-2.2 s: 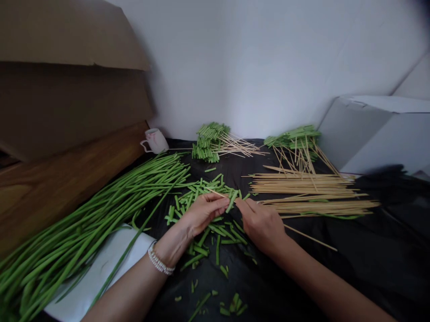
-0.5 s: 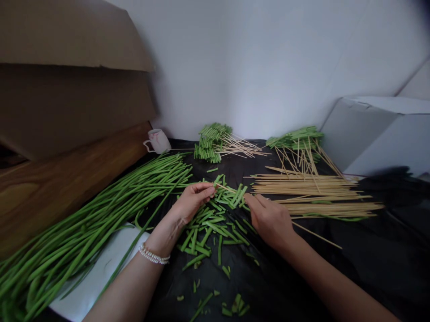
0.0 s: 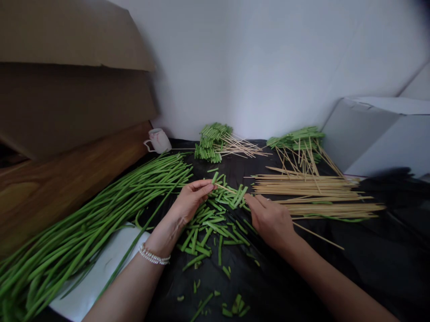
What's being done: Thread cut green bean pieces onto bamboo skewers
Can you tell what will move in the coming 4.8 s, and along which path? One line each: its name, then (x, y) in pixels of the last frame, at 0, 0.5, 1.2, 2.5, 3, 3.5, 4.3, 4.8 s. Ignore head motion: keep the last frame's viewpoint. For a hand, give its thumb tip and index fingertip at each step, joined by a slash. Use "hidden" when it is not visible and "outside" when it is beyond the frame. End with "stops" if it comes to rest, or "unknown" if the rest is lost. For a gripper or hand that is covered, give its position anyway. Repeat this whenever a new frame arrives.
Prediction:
cut green bean piece: hidden hidden hidden hidden (203, 191) (212, 184) (216, 184) (217, 185)
left hand: (216, 186)/(214, 182) (214, 186)/(214, 184) (218, 189)/(217, 188) (203, 187)/(204, 187) (208, 193)/(207, 194) (212, 185)/(214, 186) (215, 187)/(218, 187) (217, 188)/(216, 188)

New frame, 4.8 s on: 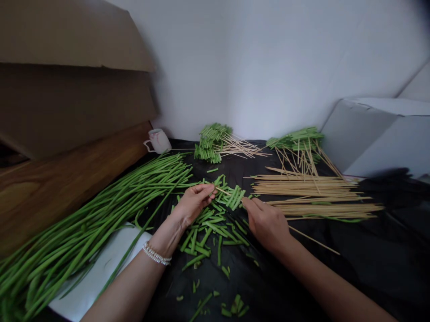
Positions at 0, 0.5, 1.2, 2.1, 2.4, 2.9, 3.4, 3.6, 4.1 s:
cut green bean piece: hidden hidden hidden hidden (204, 192) (212, 183) stops
left hand: (216, 188)/(216, 188) (218, 189)/(218, 189) (223, 193)/(222, 194) (210, 198)/(209, 198) (209, 198)/(208, 200) (214, 190)/(215, 184) (212, 186)/(213, 182) (211, 185)/(212, 183) (215, 187)/(215, 185)

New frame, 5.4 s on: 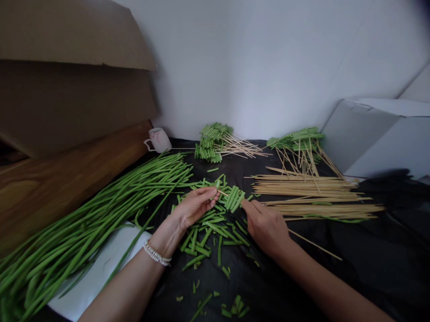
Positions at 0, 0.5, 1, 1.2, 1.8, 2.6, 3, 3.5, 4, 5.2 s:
cut green bean piece: (218, 188) (225, 196) hidden hidden hidden hidden hidden hidden hidden hidden
cut green bean piece: hidden hidden hidden hidden (206, 184) (212, 185) (215, 185) (216, 186) (223, 191) hidden
left hand: (218, 192)/(218, 190) (225, 196)/(222, 197) (214, 187)/(213, 188) (203, 186)/(199, 191) (210, 185)/(210, 188) (213, 188)/(215, 185) (216, 189)/(216, 186) (216, 190)/(215, 189) (219, 190)/(219, 189) (214, 187)/(214, 186)

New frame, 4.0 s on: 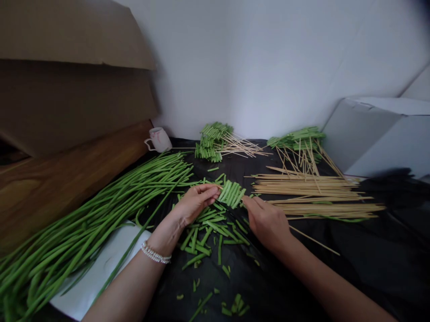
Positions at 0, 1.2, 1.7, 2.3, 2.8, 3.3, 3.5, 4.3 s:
left hand: (219, 189)/(219, 189) (214, 186)/(214, 185) (215, 186)/(216, 186) (216, 188)/(216, 186) (216, 188)/(215, 188) (218, 191)/(217, 191) (218, 191)/(217, 191) (207, 186)/(206, 189)

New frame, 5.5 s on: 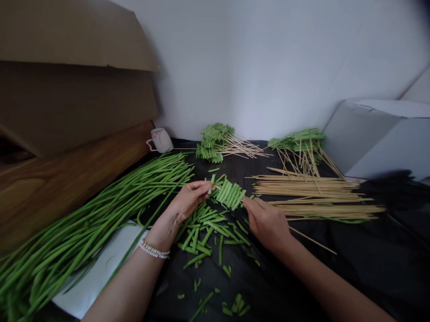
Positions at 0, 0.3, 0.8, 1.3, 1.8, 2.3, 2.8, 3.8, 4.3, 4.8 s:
cut green bean piece: (212, 183) (212, 183) (216, 185) (216, 185) (219, 191) hidden hidden hidden hidden hidden
left hand: (214, 185)/(214, 185) (215, 186)/(215, 186) (217, 188)/(217, 188) (218, 190)/(216, 188) (220, 194)/(217, 192) (213, 186)/(212, 187) (201, 194)/(202, 193) (215, 185)/(215, 185) stops

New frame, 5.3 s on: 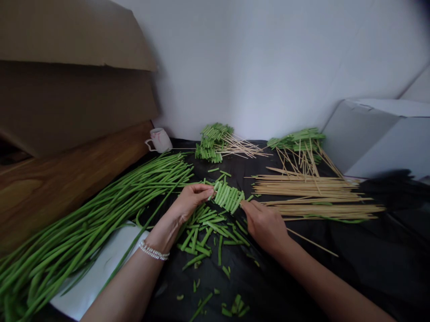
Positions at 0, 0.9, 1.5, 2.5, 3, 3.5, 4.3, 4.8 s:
bamboo skewer with green bean pieces: (239, 201) (239, 195) (225, 173) (311, 145) (300, 150) stops
cut green bean piece: (216, 189) (215, 183) (185, 165) hidden hidden hidden hidden hidden
left hand: (216, 191)/(214, 190) (219, 192)/(217, 192) (192, 172)/(190, 172) (206, 178)/(208, 176) (210, 182)/(212, 179) (218, 187)/(217, 185) (217, 189)/(218, 188) (219, 199)/(216, 201)
right hand: (248, 209)/(240, 206) (251, 205)/(241, 199) (271, 187)/(271, 188) (305, 170)/(306, 163) (297, 170)/(292, 168) (275, 191)/(274, 195) (265, 194)/(257, 191) (260, 199)/(249, 195)

